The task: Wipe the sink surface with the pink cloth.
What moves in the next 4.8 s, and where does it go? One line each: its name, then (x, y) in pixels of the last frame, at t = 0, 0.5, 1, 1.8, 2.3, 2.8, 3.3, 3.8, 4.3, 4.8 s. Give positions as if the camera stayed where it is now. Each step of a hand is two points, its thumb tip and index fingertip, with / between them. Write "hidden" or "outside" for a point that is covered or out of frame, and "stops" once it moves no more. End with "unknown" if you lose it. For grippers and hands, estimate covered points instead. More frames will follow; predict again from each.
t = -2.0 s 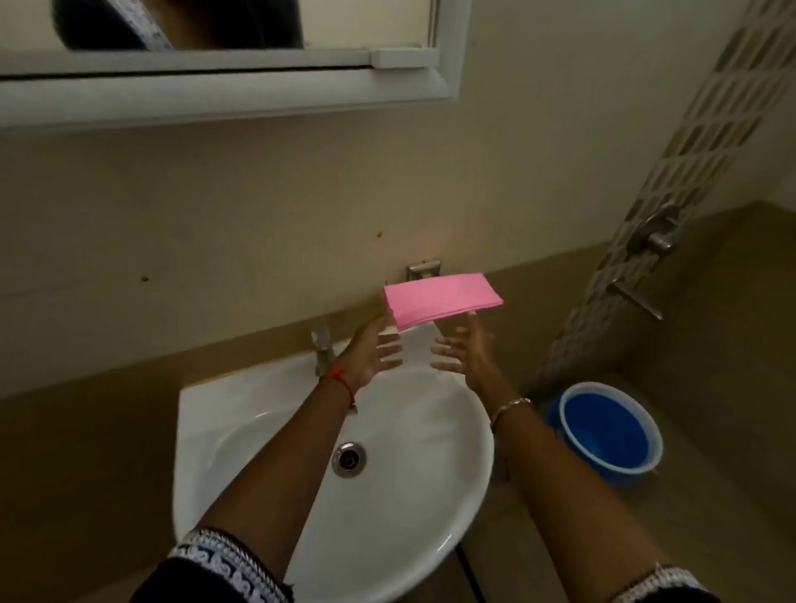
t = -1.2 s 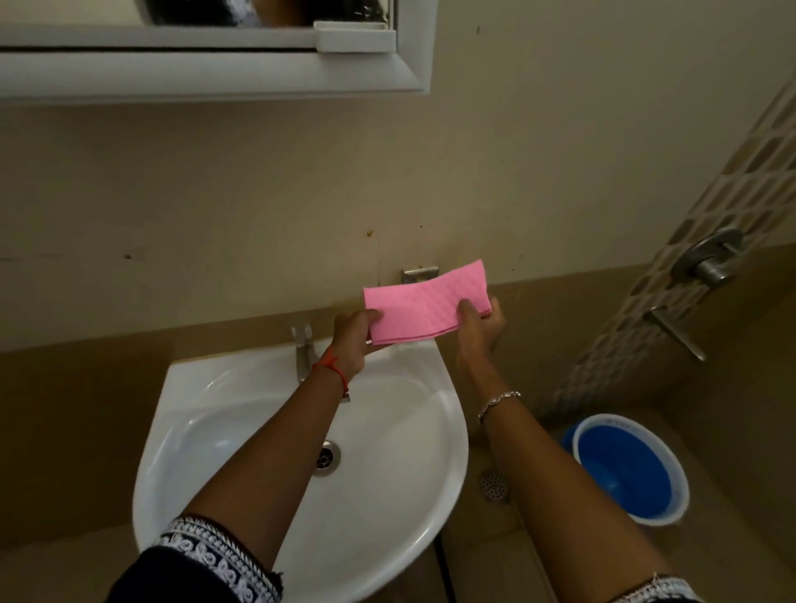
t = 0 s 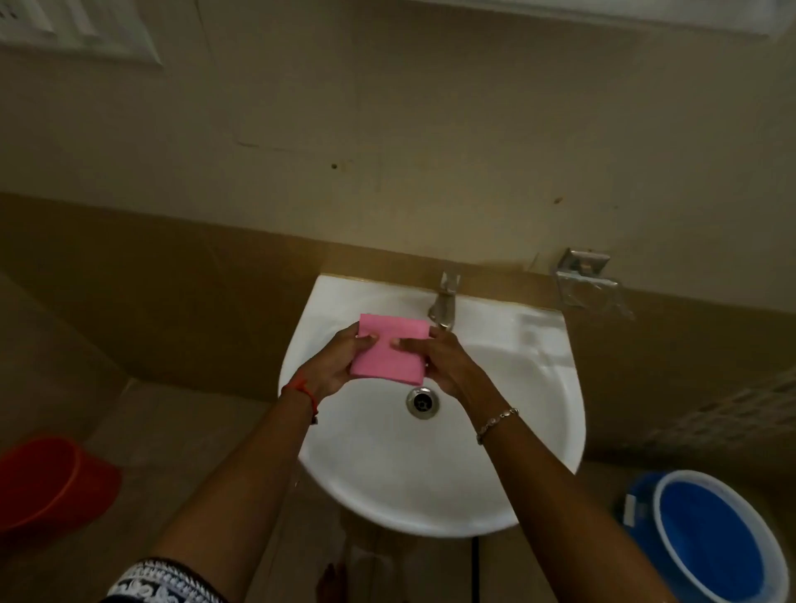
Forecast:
pink cloth: (391, 348) (357, 278) (330, 282) (415, 294) (399, 321) (311, 269) (326, 318) (397, 327) (434, 347) (409, 332)
left hand: (379, 335)/(383, 324) (334, 340)/(305, 302) (327, 342)/(303, 310) (325, 345)/(301, 311) (329, 345)/(299, 310) (329, 345)/(280, 307) (328, 347)/(281, 309) (322, 349)/(296, 311) stops
right hand: (388, 344)/(398, 330) (360, 285)/(351, 267) (323, 294)/(317, 272) (412, 327)/(414, 310) (382, 324)/(390, 314) (311, 266)/(307, 266) (319, 342)/(298, 313) (403, 367)/(377, 341) (437, 368)/(426, 359) (414, 355)/(407, 327)

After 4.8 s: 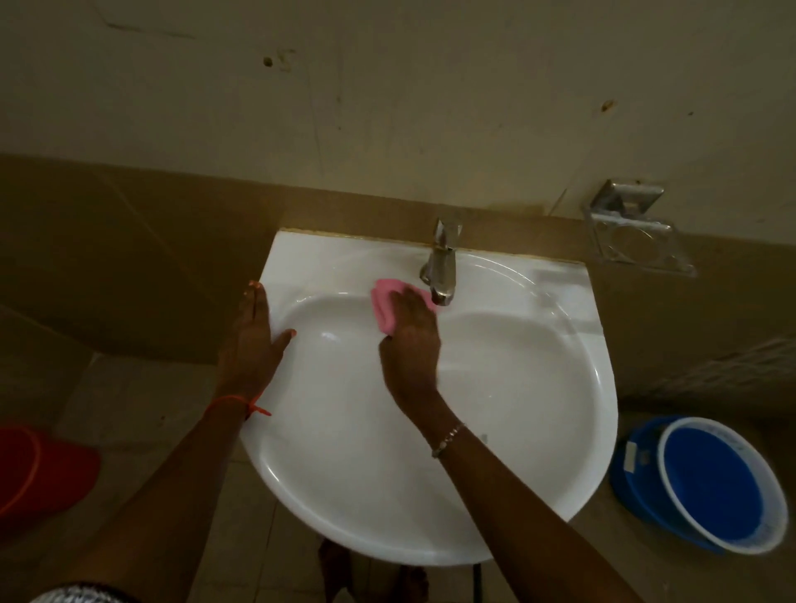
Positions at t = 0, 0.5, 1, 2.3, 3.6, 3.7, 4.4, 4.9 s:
pink cloth: (397, 305) (329, 248) (397, 254) (484, 240) (587, 280) (608, 319) (474, 282) (507, 289)
right hand: (403, 333)/(394, 296) (332, 265)/(321, 232) (399, 294)/(403, 286) (491, 260)/(485, 236) (586, 285)/(576, 291) (602, 313)/(591, 325) (463, 294)/(452, 257) (501, 311)/(493, 274)

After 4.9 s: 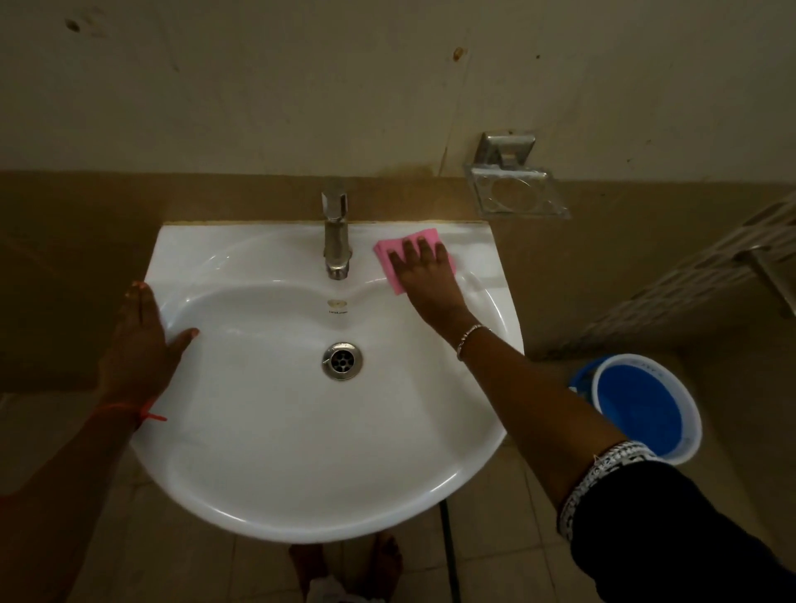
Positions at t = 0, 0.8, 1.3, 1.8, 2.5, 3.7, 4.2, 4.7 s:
pink cloth: (413, 256) (481, 270) (476, 252) (493, 308) (490, 400) (315, 541) (170, 394) (146, 305)
right hand: (411, 279)/(398, 243) (474, 290)/(469, 286) (489, 245)/(484, 239) (511, 304)/(496, 287) (490, 408)/(494, 414) (282, 535)/(263, 513) (146, 383)/(138, 370) (139, 329)/(119, 345)

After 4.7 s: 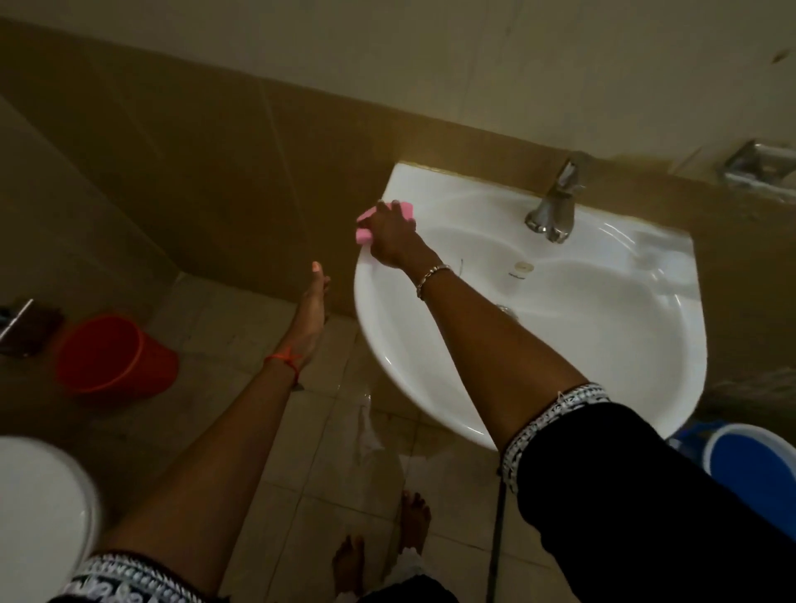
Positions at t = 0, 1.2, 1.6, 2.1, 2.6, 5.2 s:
pink cloth: (382, 221) (486, 435) (564, 374) (522, 270) (509, 258) (386, 237)
right hand: (370, 239)/(354, 247) (498, 445)/(479, 423) (585, 380)/(560, 367) (503, 283)/(510, 262) (478, 280)/(518, 255) (391, 243)/(375, 239)

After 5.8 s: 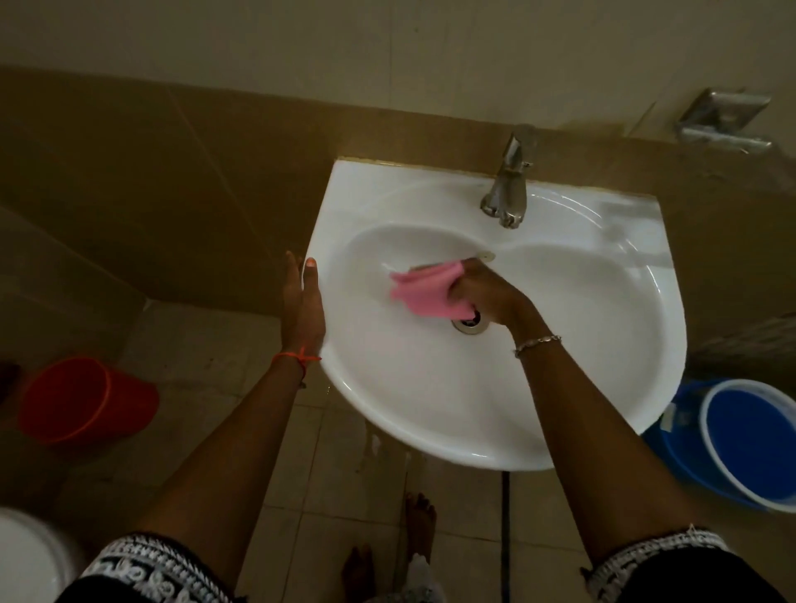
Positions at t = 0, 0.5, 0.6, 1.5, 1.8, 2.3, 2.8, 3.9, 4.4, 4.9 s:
pink cloth: (429, 291) (370, 282) (360, 297) (478, 394) (457, 277) (404, 321) (458, 412) (394, 260) (469, 260) (454, 295)
left hand: (309, 261)/(289, 250) (308, 268)/(301, 255) (308, 266)/(304, 256) (313, 266)/(295, 252) (314, 264)/(301, 250) (315, 264)/(309, 254) (313, 263)/(298, 254) (315, 263)/(305, 259) stops
right hand: (433, 284)/(412, 278) (361, 283)/(355, 269) (371, 307)/(345, 288) (487, 361)/(486, 374) (443, 276)/(439, 262) (396, 320)/(406, 337) (471, 395)/(454, 413) (402, 289)/(389, 279) (492, 323)/(498, 320) (454, 310)/(441, 290)

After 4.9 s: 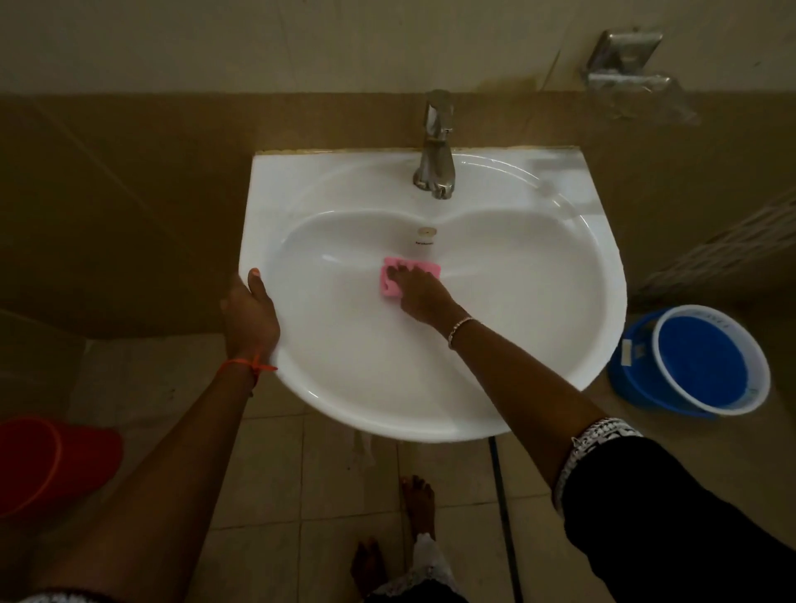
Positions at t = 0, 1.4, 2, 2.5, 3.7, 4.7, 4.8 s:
pink cloth: (405, 276) (426, 273) (493, 222) (571, 219) (596, 273) (470, 263) (487, 256)
right hand: (408, 291)/(391, 273) (447, 299)/(425, 294) (552, 260)/(536, 258) (554, 259)/(558, 253) (559, 290)/(579, 282) (474, 255)/(470, 246) (482, 272)/(473, 260)

